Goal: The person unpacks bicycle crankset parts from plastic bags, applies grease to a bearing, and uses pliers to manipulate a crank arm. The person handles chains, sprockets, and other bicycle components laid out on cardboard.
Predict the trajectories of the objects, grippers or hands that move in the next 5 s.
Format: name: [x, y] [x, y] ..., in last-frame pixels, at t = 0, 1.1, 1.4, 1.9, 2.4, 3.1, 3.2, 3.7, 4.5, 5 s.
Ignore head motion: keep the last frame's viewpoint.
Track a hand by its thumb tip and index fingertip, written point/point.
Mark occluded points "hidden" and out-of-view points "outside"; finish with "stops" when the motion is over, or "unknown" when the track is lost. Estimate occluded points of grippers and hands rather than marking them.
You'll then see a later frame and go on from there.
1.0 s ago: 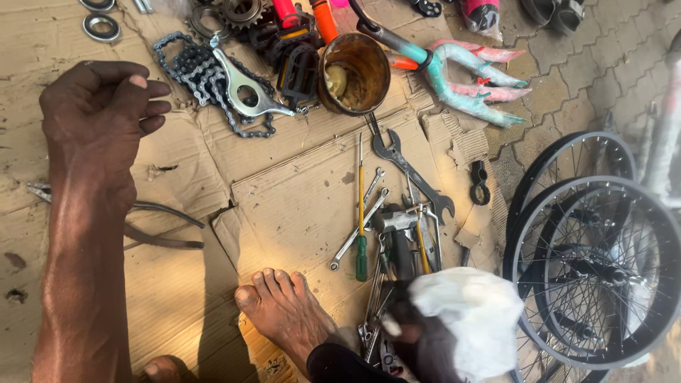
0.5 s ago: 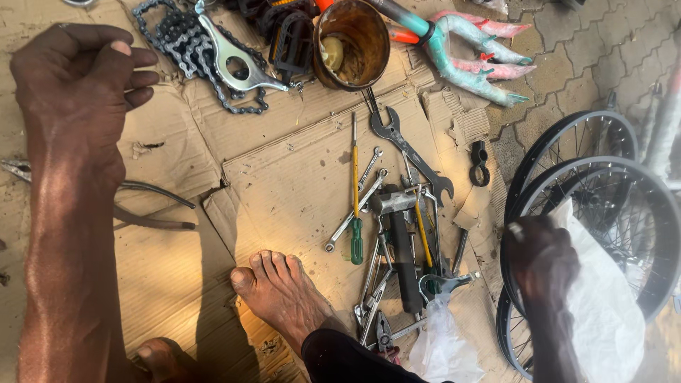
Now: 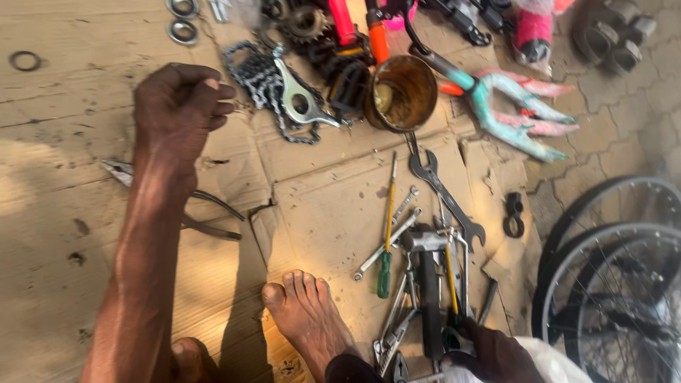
shiny silver two-armed bracket with center hole: hidden [195, 80] [189, 71] [256, 140] [181, 118] [176, 125] [177, 126] [112, 105] [118, 107] [131, 110]
steel pliers: [189, 206] [189, 206] [189, 206] [189, 206] [189, 206] [189, 206] [189, 206] [167, 187] [191, 160] [198, 151]
left hand: [213, 83]/[217, 77] [180, 84]/[197, 69] [169, 81]/[186, 68] [212, 132]/[216, 149] [102, 66]/[127, 68] [103, 67]/[124, 71] [102, 68]/[125, 71] [16, 54]/[36, 55] [8, 62]/[38, 68] [32, 60]/[49, 70]
right hand: [465, 344]/[464, 327] [248, 175]/[243, 151] [213, 221]/[202, 180] [267, 94]/[267, 88] [236, 108]/[229, 118] [232, 117]/[227, 111] [236, 115]/[230, 112] [193, 207]/[202, 159] [241, 172]/[210, 170] [245, 160]/[210, 176]

